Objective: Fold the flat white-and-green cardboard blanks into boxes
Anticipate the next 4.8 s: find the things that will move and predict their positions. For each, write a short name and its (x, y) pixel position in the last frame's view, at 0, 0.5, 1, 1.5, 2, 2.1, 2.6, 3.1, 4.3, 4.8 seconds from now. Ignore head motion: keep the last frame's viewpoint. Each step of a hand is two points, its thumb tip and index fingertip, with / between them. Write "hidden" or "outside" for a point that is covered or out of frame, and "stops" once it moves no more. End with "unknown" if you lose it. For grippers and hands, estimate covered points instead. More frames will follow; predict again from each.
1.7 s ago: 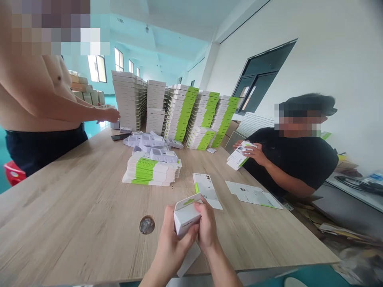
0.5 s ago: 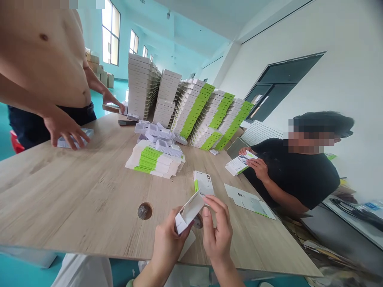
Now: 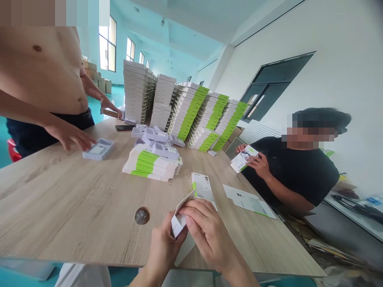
white-and-green cardboard box: (183, 221) (183, 221) (185, 221) (187, 224) (188, 223) (190, 222) (194, 221) (191, 221) (185, 225) (186, 221)
left hand: (184, 225)/(182, 217) (184, 226)/(181, 217) (184, 221)/(183, 192) (185, 200)/(191, 195) (186, 201)/(192, 192) (185, 203)/(191, 195) (192, 206)/(198, 201) (196, 221)/(191, 215) (187, 226)/(181, 227) (186, 223)/(181, 223)
right hand: (190, 216)/(178, 217) (190, 220)/(181, 224) (188, 224)/(178, 222) (187, 222)/(180, 218) (191, 216)/(185, 207) (199, 210)/(196, 200) (204, 203)/(197, 205) (208, 201)/(198, 205) (192, 214)/(186, 219) (196, 218)/(186, 215)

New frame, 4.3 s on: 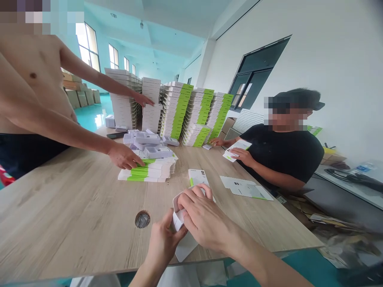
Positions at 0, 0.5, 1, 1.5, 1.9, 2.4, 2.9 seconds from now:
white-and-green cardboard box: (182, 221) (182, 218) (183, 219) (182, 220) (183, 219) (182, 214) (182, 211)
left hand: (186, 222)/(180, 225) (184, 219)/(180, 220) (185, 221)/(182, 219) (177, 230)/(179, 222) (177, 230)/(178, 225) (183, 221)/(179, 218) (182, 217)/(178, 211)
right hand: (187, 210)/(181, 215) (190, 213)/(180, 211) (171, 230)/(178, 215) (171, 235)/(179, 215) (171, 231)/(180, 210) (182, 225)/(176, 209) (189, 217)/(188, 193)

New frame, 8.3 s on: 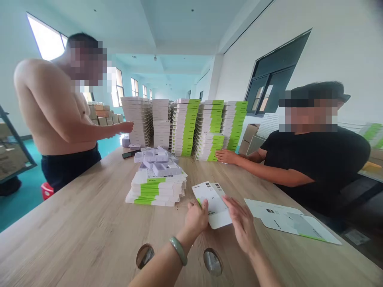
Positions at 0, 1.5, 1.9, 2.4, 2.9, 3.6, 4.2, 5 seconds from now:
white-and-green cardboard box: (211, 205) (202, 197) stops
white-and-green cardboard box: hidden outside outside outside outside (168, 250) (173, 206) (172, 234)
right hand: (230, 208)/(219, 198) (183, 252)/(186, 232) (174, 276)/(177, 248) (168, 276)/(182, 275) (180, 272)/(170, 261) (180, 243)/(172, 237) (182, 213)/(188, 190) (208, 193)/(196, 200)

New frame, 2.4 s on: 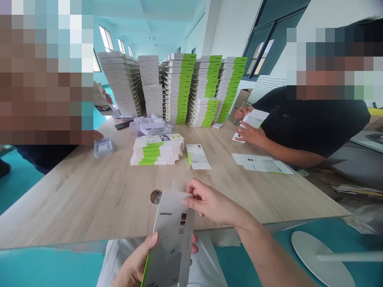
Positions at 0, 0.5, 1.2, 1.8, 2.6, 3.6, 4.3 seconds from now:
white-and-green cardboard box: (171, 242) (179, 221) (178, 187) (178, 159) (180, 178) (180, 176) (183, 192)
left hand: (160, 224)/(188, 234) (171, 205)/(173, 204) (171, 180)/(167, 175) (168, 167)/(168, 154) (170, 168)/(168, 161) (166, 175)/(168, 168) (171, 190)/(178, 181)
right hand: (181, 200)/(190, 199) (189, 196)/(180, 194) (188, 180)/(179, 180) (185, 164)/(190, 145) (208, 146)/(197, 154) (186, 154)/(171, 153) (182, 169)/(194, 174)

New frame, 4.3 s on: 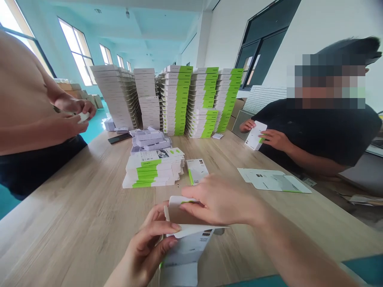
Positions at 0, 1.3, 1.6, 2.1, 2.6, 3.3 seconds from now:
white-and-green cardboard box: (187, 243) (194, 283) (195, 276) (197, 272) (198, 277) (207, 269)
left hand: (170, 237)/(178, 229) outside/(200, 250) outside/(201, 237) (173, 265)/(179, 245) (188, 279)/(182, 244) (184, 273)/(201, 250)
right hand: (183, 203)/(200, 211) (214, 248)/(223, 249) (205, 248)/(210, 272) (231, 273)/(210, 248) (218, 249)/(206, 242) (215, 241)/(207, 236)

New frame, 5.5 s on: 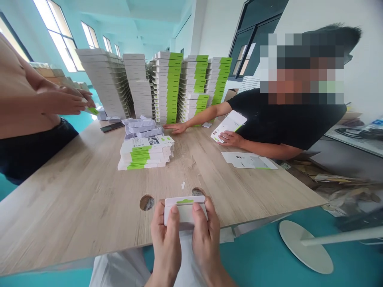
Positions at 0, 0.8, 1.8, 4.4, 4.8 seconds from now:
white-and-green cardboard box: (186, 213) (184, 212) (198, 170) stops
white-and-green cardboard blank: (148, 143) (148, 143) (148, 143) (163, 250) (161, 231)
left hand: (175, 200)/(179, 203) (173, 216)/(174, 205) (129, 156)/(137, 150) (147, 280)/(178, 247) (157, 230)/(166, 220)
right hand: (196, 200)/(191, 197) (200, 193)/(187, 196) (213, 178)/(211, 176) (174, 227)/(184, 222) (175, 198)/(174, 183)

